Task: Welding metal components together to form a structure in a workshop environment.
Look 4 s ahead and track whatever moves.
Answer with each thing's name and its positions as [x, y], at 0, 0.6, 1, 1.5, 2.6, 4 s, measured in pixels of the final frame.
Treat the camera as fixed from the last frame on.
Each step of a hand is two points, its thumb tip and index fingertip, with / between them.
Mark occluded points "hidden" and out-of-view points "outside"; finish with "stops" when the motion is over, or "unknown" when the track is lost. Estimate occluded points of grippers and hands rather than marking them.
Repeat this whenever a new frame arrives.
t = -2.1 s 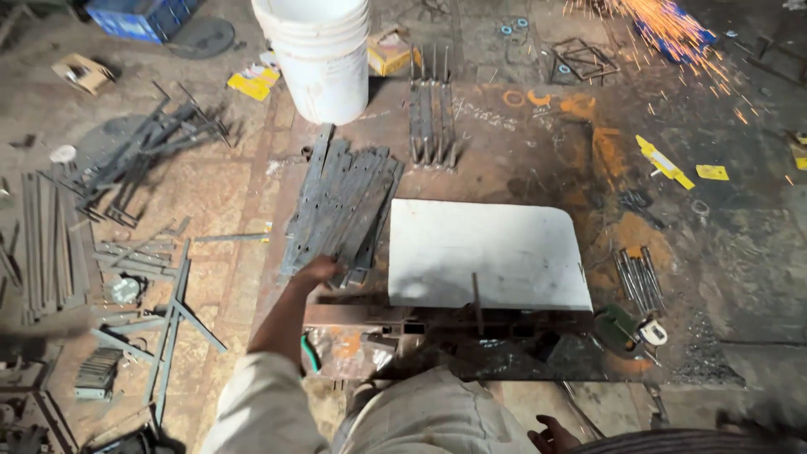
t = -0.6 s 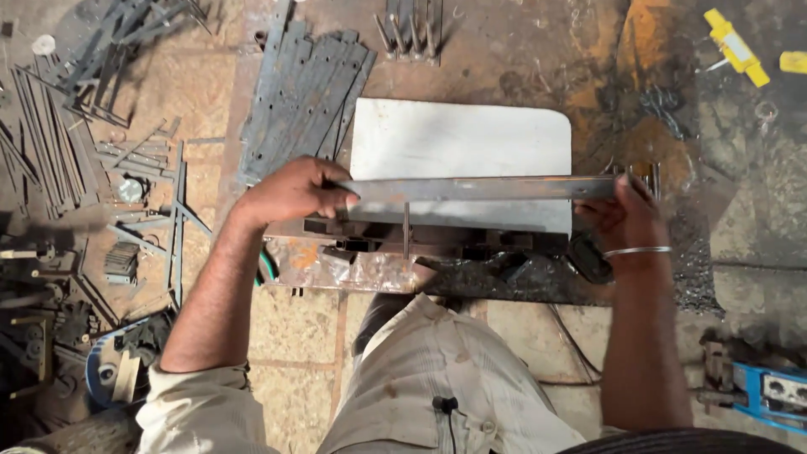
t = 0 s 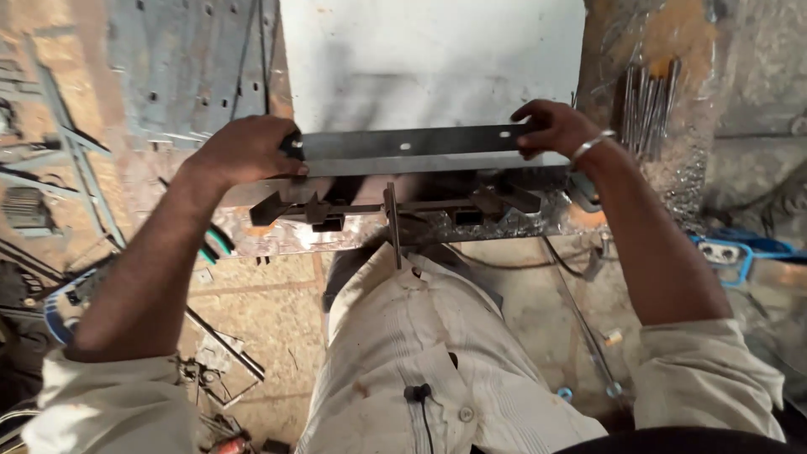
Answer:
flat steel strip with holes: [406, 143] [403, 172] [405, 172] [404, 175] [396, 161] [430, 160]
left hand: [302, 168]/[294, 151] [307, 172]/[304, 169] [309, 174]/[305, 164] [299, 177]/[311, 168] [348, 173]/[351, 151] [369, 161]/[376, 162]
right hand: [520, 137]/[516, 116] [499, 163]/[496, 157] [495, 168]/[496, 164] [500, 171]/[503, 166] [399, 229]/[415, 212] [374, 187]/[413, 182]

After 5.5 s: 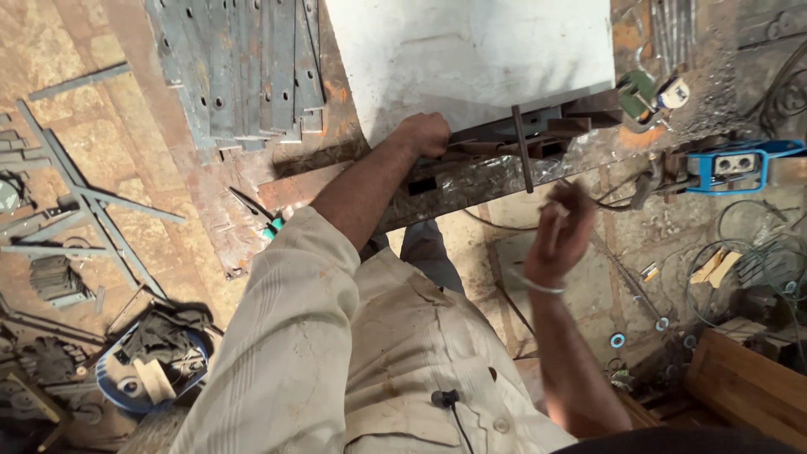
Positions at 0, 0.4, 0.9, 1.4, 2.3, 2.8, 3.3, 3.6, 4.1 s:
T-handle clamp screw: [522, 149] [522, 149] [509, 125] [520, 111] [488, 120] [509, 112] hidden hidden hidden
left hand: [436, 147]/[438, 143] [435, 138]/[438, 133] [440, 107]/[444, 97] [433, 116]/[436, 112] [433, 128]/[443, 117] [436, 77]/[439, 59] [471, 76]/[401, 55] [429, 86]/[400, 51] [444, 95]/[404, 76]
right hand: [549, 205]/[565, 183] [499, 227]/[506, 171] [513, 143]/[522, 101] [527, 120]/[481, 91] [484, 127]/[515, 121] [507, 112]/[535, 97] [505, 135]/[520, 101] [518, 164]/[526, 142] [551, 152]/[557, 138]

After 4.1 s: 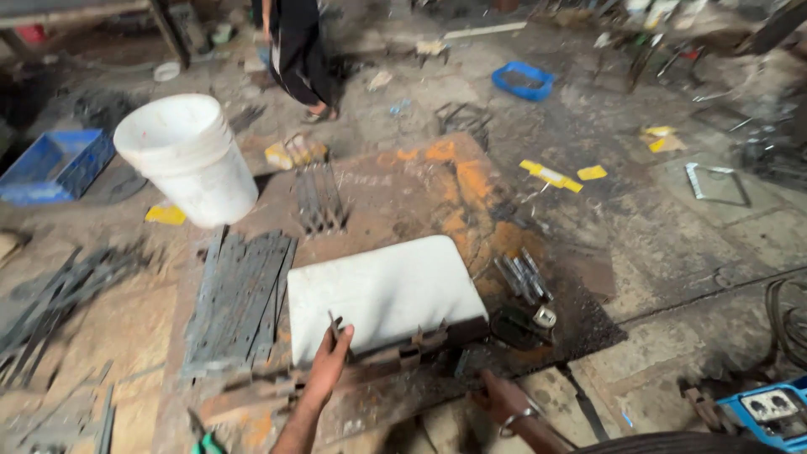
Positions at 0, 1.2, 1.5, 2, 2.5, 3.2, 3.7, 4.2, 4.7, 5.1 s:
short shiny steel rod: hidden hidden hidden hidden hidden [459, 322] [446, 344] [440, 346] stops
small flat metal piece: [334, 327] [239, 360] [290, 335] [321, 332] [334, 341] hidden hidden hidden hidden hidden
small dark metal block: hidden hidden hidden hidden hidden [462, 346] [462, 346] [462, 346] [463, 362] [467, 365]
left hand: [347, 328]/[336, 320] [247, 362]/[249, 359] [298, 339]/[299, 328] [330, 338]/[322, 318] [344, 349]/[340, 337] [433, 337]/[422, 328] [449, 346]/[440, 337] [447, 351]/[436, 348] [448, 365]/[431, 355] [442, 360]/[430, 360]
right hand: [472, 390]/[482, 380] outside outside [526, 374]/[537, 376] [508, 316]/[513, 307] [456, 330]/[456, 322] [452, 347]/[446, 338] [509, 371]/[507, 354] [465, 395]/[453, 378] [478, 395]/[473, 378]

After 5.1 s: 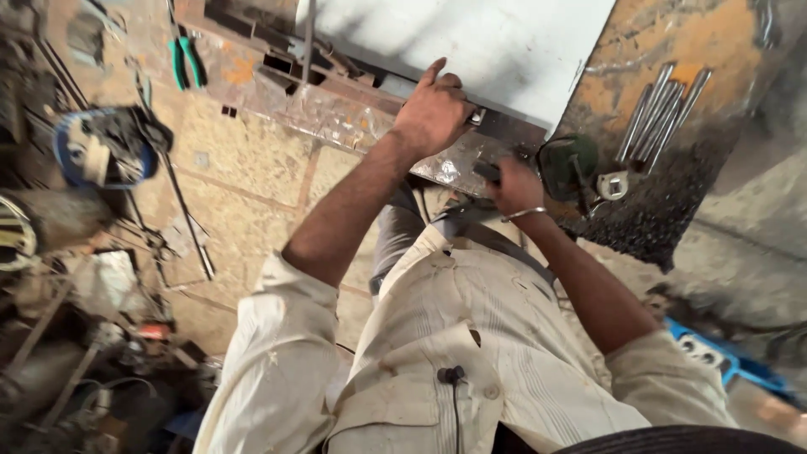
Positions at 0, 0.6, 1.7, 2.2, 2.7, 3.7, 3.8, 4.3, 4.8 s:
short shiny steel rod: [477, 116] [481, 125] [452, 107] [456, 107] [460, 105] [507, 91] [516, 85] hidden hidden
small dark metal block: [487, 170] [428, 135] [470, 111] [483, 112] [495, 114] [539, 114] [547, 109] [546, 105] [543, 102]
MIG welding torch: [576, 269] [576, 269] [576, 269] [576, 269] [576, 269] [574, 279] [564, 290] [531, 194] [523, 185]
left hand: [470, 129]/[457, 118] [452, 122]/[452, 121] [445, 122]/[444, 114] [450, 118]/[456, 114] [454, 126]/[458, 116] [500, 101]/[500, 93] [506, 97]/[504, 87] [509, 96]/[514, 78] [511, 96]/[513, 79]
right hand: [488, 183]/[497, 162] [484, 140]/[485, 119] [532, 238]/[541, 228] [485, 153]/[479, 108] [510, 222]/[527, 192] [542, 285]/[551, 287] [534, 292]/[541, 291] [513, 213]/[518, 215] [507, 198]/[511, 198]

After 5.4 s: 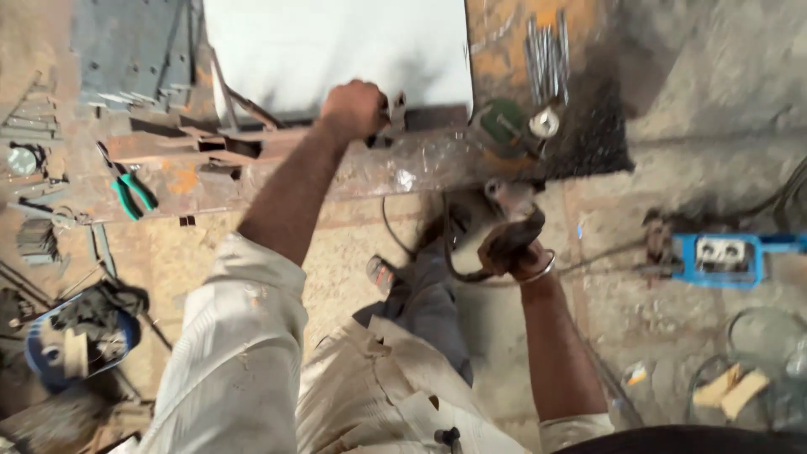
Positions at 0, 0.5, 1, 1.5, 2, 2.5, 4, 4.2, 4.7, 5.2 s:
MIG welding torch: [514, 233] [449, 221] [219, 324] outside outside outside [13, 380] [32, 371] [56, 367] [77, 357]
green-handled pliers: [129, 188] [129, 188] [129, 188] [129, 188] [150, 200] [72, 287] [185, 283] [184, 301] [101, 344] outside
left hand: [388, 129]/[378, 117] [393, 211]/[380, 186] [260, 306]/[273, 291] [106, 447]/[142, 395] [42, 425]/[92, 375] outside/[79, 342] [69, 326]/[130, 317] [74, 318]/[141, 312] [84, 315]/[159, 302] [102, 308]/[168, 292]
right hand: [540, 258]/[498, 257] [483, 239]/[432, 222] [279, 295]/[265, 268] [189, 241]/[195, 221] [174, 212]/[172, 186] [113, 288]/[100, 279] [240, 285]/[238, 269] [248, 312]/[246, 308] [169, 331]/[132, 319] [8, 390]/outside

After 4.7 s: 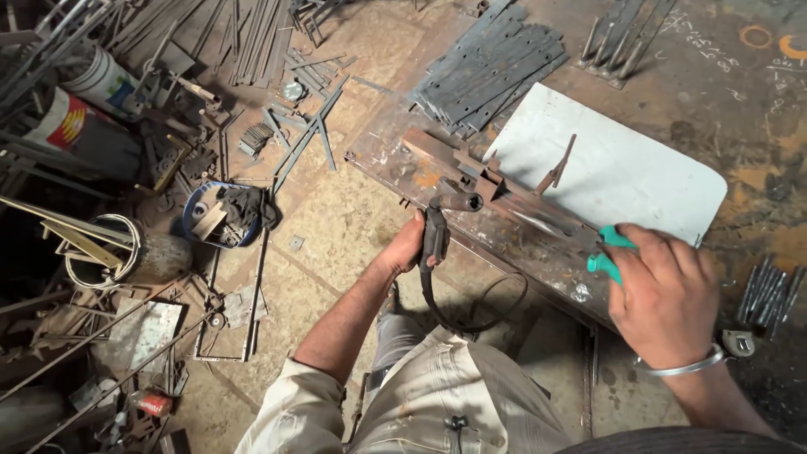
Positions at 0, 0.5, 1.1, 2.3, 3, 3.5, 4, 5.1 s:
MIG welding torch: [435, 227] [445, 231] [451, 229] [449, 241] [431, 239] [409, 230] [428, 243] [430, 239]
green-handled pliers: [593, 245] [600, 233] [587, 212] [567, 259] [596, 279] [648, 278] [635, 280] [615, 299]
left hand: [415, 208]/[444, 238] [429, 213]/[451, 236] [442, 212]/[451, 243] [440, 232]/[435, 264] [428, 239]/[419, 247] [405, 215]/[407, 236] [422, 223]/[420, 253] [420, 223]/[424, 246]
right hand: [618, 269]/[614, 246] [643, 234]/[648, 228] [624, 237]/[629, 234] [586, 284]/[587, 279] [640, 302]/[636, 293] [672, 299]/[668, 278] [711, 301]/[700, 258] [649, 329]/[637, 306]

